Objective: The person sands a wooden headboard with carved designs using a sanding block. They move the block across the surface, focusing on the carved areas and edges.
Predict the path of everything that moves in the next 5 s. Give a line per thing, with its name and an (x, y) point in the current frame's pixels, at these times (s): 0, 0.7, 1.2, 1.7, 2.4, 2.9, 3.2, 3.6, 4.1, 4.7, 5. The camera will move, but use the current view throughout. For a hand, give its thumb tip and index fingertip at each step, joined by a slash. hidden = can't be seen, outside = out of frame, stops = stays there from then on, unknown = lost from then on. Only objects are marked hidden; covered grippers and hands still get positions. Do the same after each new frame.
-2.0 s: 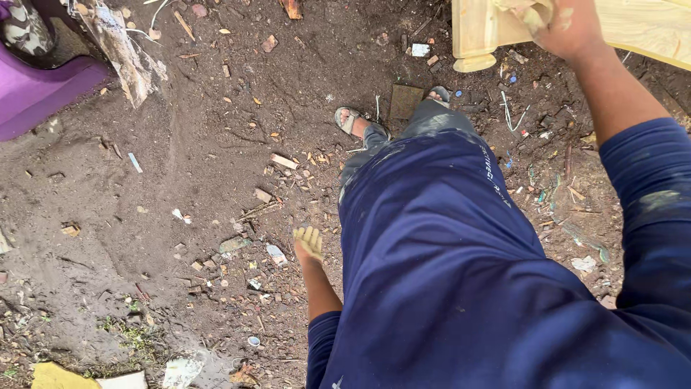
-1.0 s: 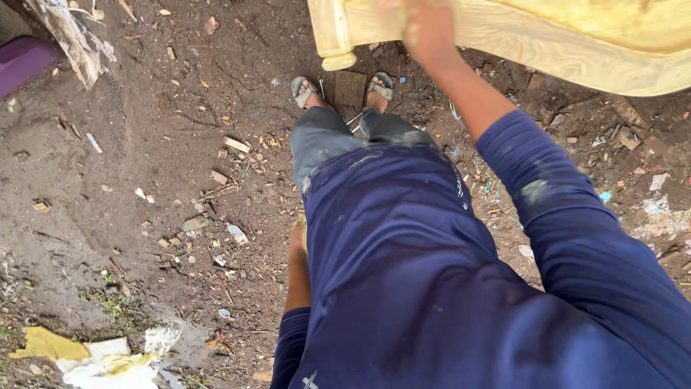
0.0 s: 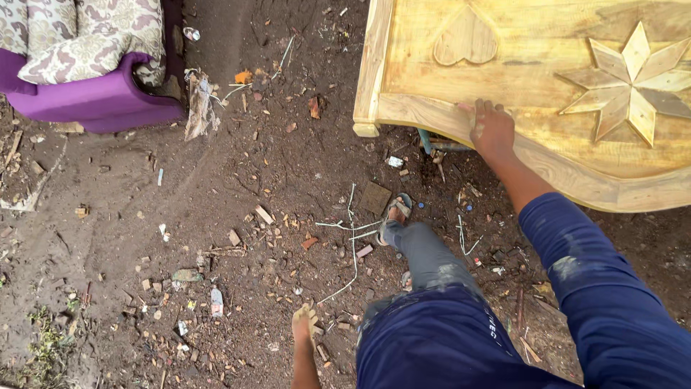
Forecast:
reddish sandpaper piece: (468, 109) (499, 136) (519, 185) (582, 155) (636, 180) (620, 171) (615, 168) (608, 180) (547, 180) (631, 177) (619, 172)
left hand: (304, 295)/(310, 295) (359, 347)/(367, 357) (394, 253)/(390, 245) (387, 240)/(387, 240) (630, 174)/(619, 170) (619, 177)/(599, 187) (615, 178)/(602, 176) (592, 157)/(587, 152) (521, 172)/(516, 166) (585, 156)/(574, 137) (588, 163)/(581, 145)
right hand: (473, 119)/(478, 110) (513, 149)/(510, 140) (529, 184)/(525, 174) (592, 169)/(595, 166) (651, 189)/(637, 183) (637, 189)/(630, 183) (628, 193)/(623, 187) (631, 194)/(627, 191) (559, 184)/(550, 181) (636, 190)/(639, 175) (625, 186)/(621, 179)

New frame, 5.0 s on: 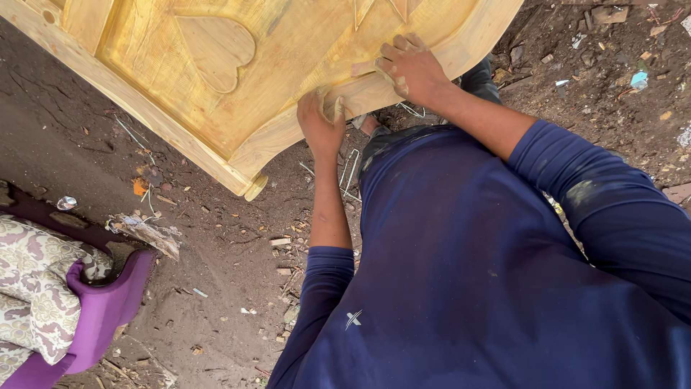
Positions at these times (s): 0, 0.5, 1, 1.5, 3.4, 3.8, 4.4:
reddish sandpaper piece: (375, 67) (405, 64) (437, 60) (397, 82) (344, 7) outside hidden
left hand: (340, 99)/(321, 91) (328, 98)/(314, 97) (327, 105)/(312, 101) (313, 113)/(291, 115) (294, 121)/(309, 119) (291, 133)/(304, 119) (270, 164)/(290, 141)

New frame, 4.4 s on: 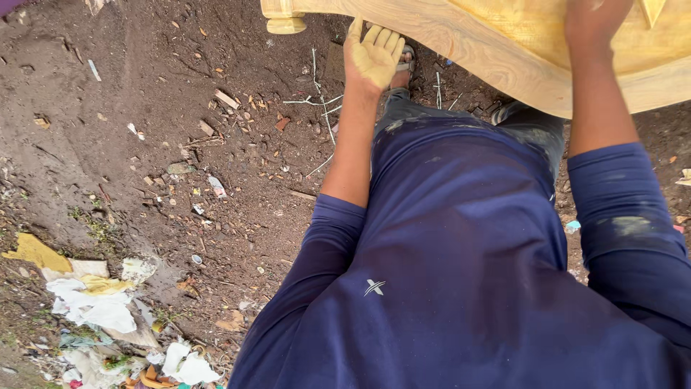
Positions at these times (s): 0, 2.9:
left hand: (356, 19)/(384, 21) (297, 112)/(307, 114)

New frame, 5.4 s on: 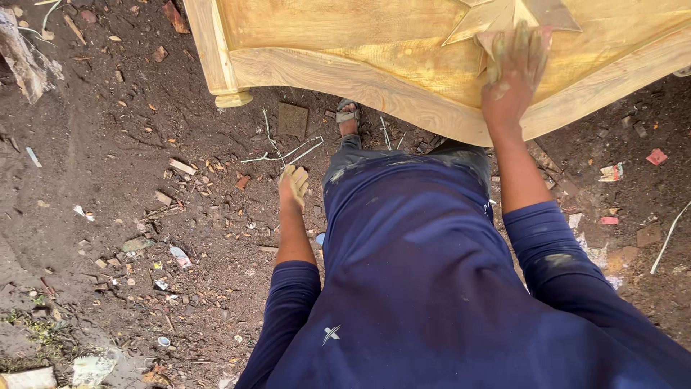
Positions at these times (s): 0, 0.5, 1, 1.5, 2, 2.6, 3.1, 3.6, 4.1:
reddish sandpaper piece: (513, 41) (536, 15) (532, 18) (527, 20) (523, 23) (508, 12) (491, 27) (492, 36) (511, 38)
left hand: (288, 165)/(296, 164) (283, 168)/(289, 166) (289, 160)/(297, 161) (281, 154)/(291, 153) (286, 175)/(296, 176) (288, 45)/(272, 73) (302, 20)/(278, 68) (310, 15)/(278, 65) (321, 20)/(287, 69)
right hand: (508, 53)/(511, 24) (516, 42)/(524, 19) outside outside (504, 48)/(513, 17) (487, 36)/(497, 4) (463, 65)/(478, 22) (471, 58)/(487, 22) (485, 54)/(499, 24)

